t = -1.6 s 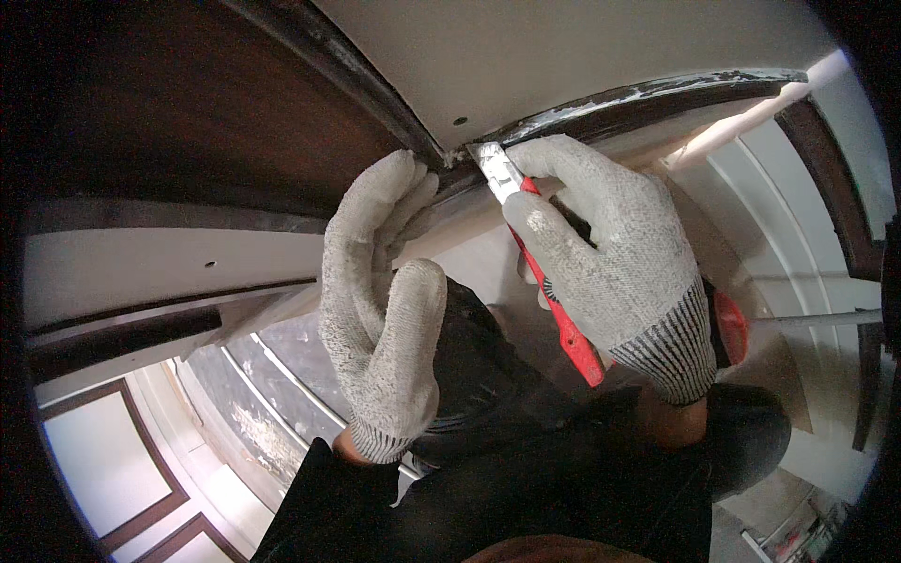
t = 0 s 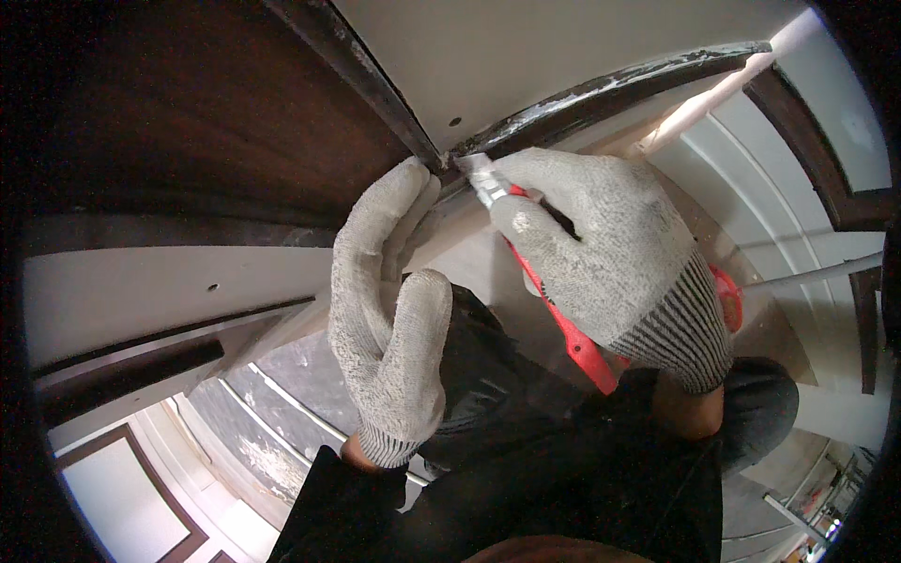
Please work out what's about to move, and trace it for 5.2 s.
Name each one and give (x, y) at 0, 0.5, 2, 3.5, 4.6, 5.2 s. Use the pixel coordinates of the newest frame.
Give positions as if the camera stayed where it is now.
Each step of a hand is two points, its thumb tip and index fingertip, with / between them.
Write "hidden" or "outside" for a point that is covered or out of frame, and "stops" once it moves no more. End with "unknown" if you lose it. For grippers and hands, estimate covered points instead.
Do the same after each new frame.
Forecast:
red utility knife: (532, 270) (534, 264) (735, 219) (729, 219) (645, 242) hidden
right hand: (504, 195)/(504, 174) (505, 184)/(506, 163) (754, 179)/(717, 157) (717, 200)/(711, 186) (636, 249)/(626, 231) (581, 235)/(584, 220)

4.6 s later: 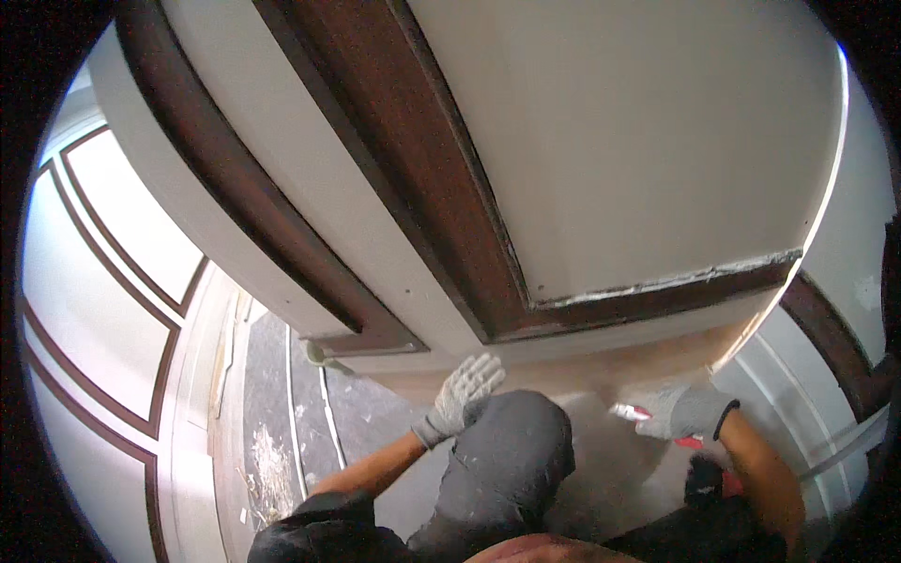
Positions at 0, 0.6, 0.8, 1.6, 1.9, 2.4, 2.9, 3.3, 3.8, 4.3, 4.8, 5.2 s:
red utility knife: (655, 424) hidden hidden hidden hidden (659, 315) (706, 315) (731, 323) (662, 323) (613, 332) (578, 345) (600, 336)
left hand: (496, 397)/(504, 372) (656, 369)/(691, 332) (716, 383)/(753, 353) (692, 337)/(695, 326) (657, 306)/(665, 290) (616, 272)/(621, 259) (619, 268)/(613, 249) (628, 326)/(638, 309) (554, 314)/(593, 298) (520, 312)/(570, 299) (534, 312)/(567, 304) (530, 307)/(557, 292)
right hand: (643, 425)/(644, 413) (614, 412)/(624, 407) (603, 388)/(606, 381) (614, 351)/(607, 340) (634, 331)/(645, 318) (653, 329)/(665, 308) (698, 312)/(700, 305) (731, 330)/(729, 309) (651, 336)/(667, 284) (605, 347)/(622, 301) (580, 368)/(596, 326) (599, 354)/(611, 311)

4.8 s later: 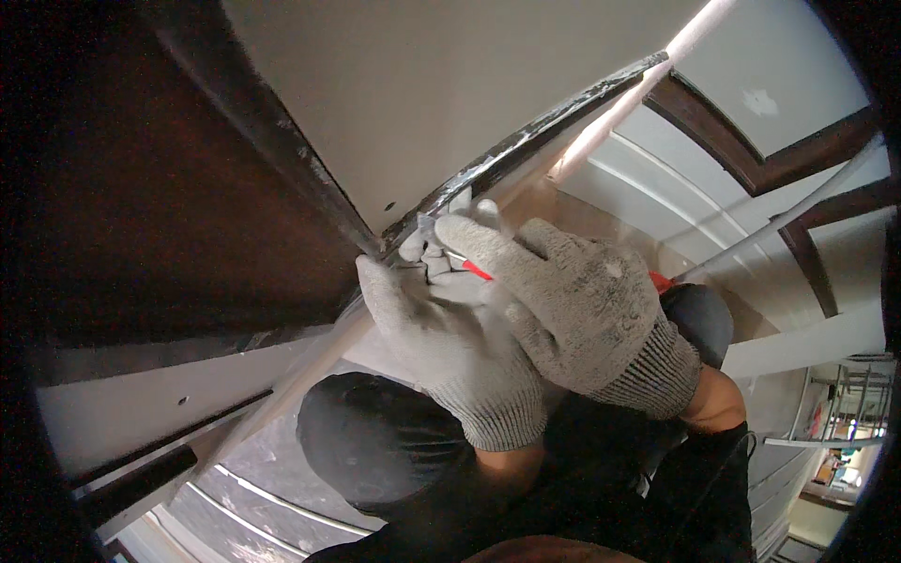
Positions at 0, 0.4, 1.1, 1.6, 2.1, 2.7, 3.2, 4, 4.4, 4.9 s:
red utility knife: (481, 273) (509, 245) (484, 263) (518, 247) (461, 267) (475, 267) (486, 264) (494, 235) (496, 236) (504, 233)
left hand: (385, 265)/(422, 218) (371, 260)/(396, 209) (381, 252)/(398, 204) (369, 250)/(401, 207) (385, 259)/(411, 229) (400, 252)/(420, 224) (410, 250)/(411, 229) (373, 263)/(405, 214) (396, 253)/(411, 233) (387, 258)/(407, 227)
right hand: (508, 304)/(490, 230) (525, 271)/(503, 198) (509, 303)/(481, 227) (521, 274)/(504, 199) (484, 294)/(449, 231) (483, 292)/(457, 221) (490, 285)/(478, 215) (531, 284)/(520, 210) (534, 289)/(516, 219) (532, 283)/(520, 212)

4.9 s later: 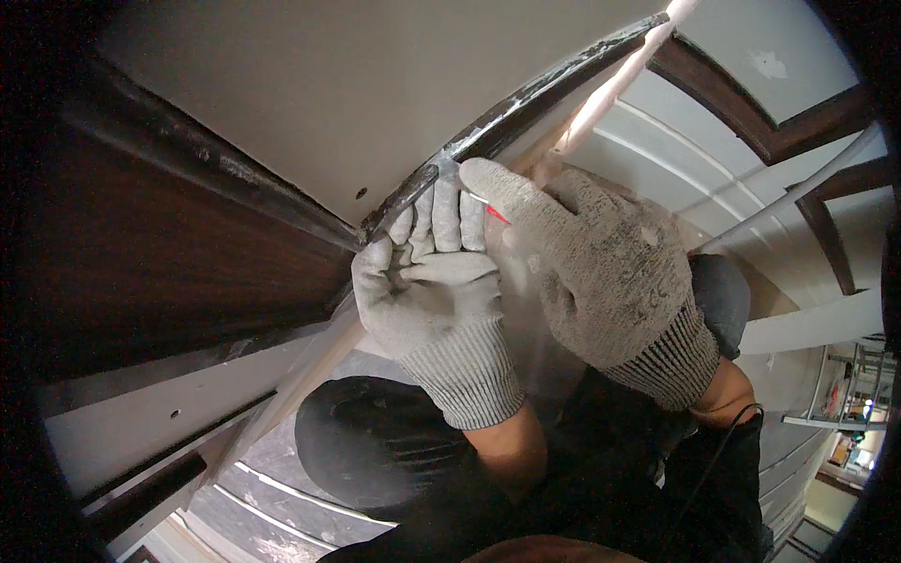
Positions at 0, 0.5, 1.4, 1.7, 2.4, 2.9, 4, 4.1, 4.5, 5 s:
red utility knife: (498, 215) (509, 206) (538, 178) (522, 195) (506, 212) (506, 215) (555, 169) (534, 189) (529, 200) (533, 193)
right hand: (532, 267)/(515, 192) (537, 255)/(524, 182) (551, 219)/(538, 140) (547, 226)/(534, 152) (524, 237)/(505, 169) (522, 235)/(505, 170) (560, 189)/(541, 132) (544, 201)/(527, 145) (533, 206)/(527, 148) (536, 198)/(527, 143)

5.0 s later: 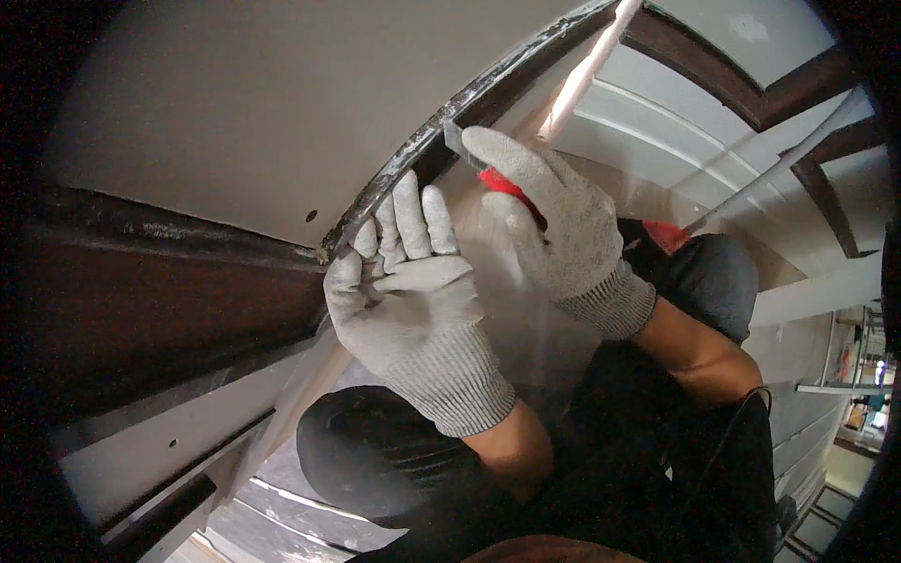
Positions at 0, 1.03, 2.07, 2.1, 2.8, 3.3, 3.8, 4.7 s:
red utility knife: (504, 186) (537, 132) (567, 90) (565, 94) (557, 113) (556, 122) (563, 109) (545, 118)
left hand: (341, 263)/(356, 230) (339, 266)/(355, 229) (342, 264)/(360, 231) (341, 263)/(359, 231) (339, 272)/(355, 237) (345, 265)/(347, 234) (337, 267)/(336, 227) (332, 270)/(334, 234)
right hand: (508, 191)/(492, 136) (528, 143)/(521, 88) (574, 122)/(546, 77) (578, 121)/(548, 79) (575, 124)/(551, 83) (573, 144)/(552, 99) (551, 121)/(546, 70) (556, 121)/(537, 75)

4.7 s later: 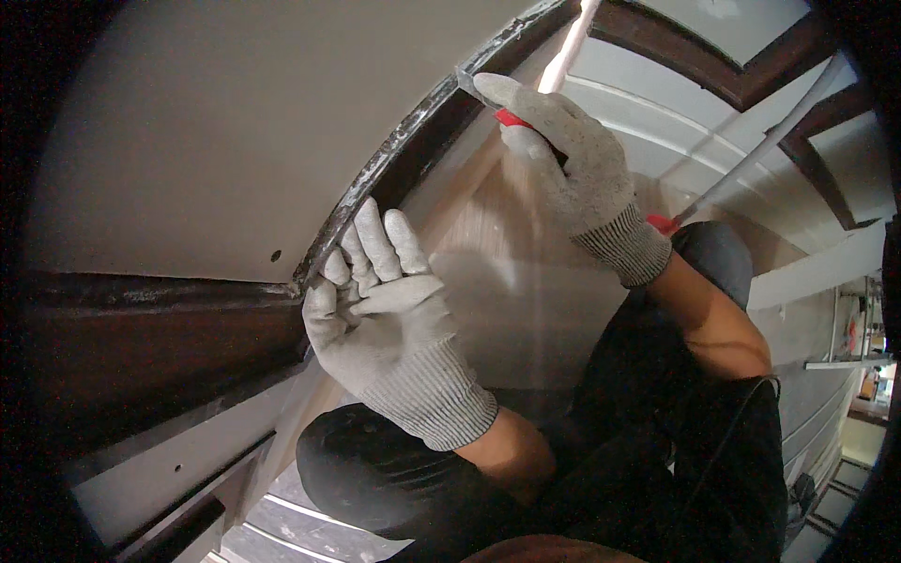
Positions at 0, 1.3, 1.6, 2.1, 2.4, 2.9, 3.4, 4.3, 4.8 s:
red utility knife: (514, 121) (517, 111) (513, 116) (531, 99) (534, 97) (545, 95) (490, 158) (559, 78) (595, 45)
left hand: (319, 288)/(318, 254) (313, 290)/(323, 258) (324, 291)/(319, 253) (327, 294)/(323, 256) (330, 296)/(325, 260) (322, 296)/(329, 261) (328, 299)/(337, 262) stops
right hand: (524, 123)/(502, 79) (513, 123)/(508, 69) (512, 123)/(506, 71) (528, 114)/(525, 68) (530, 106)/(532, 59) (534, 110)/(525, 56) (531, 182)/(481, 131) (578, 91)/(543, 61) (604, 49)/(581, 27)

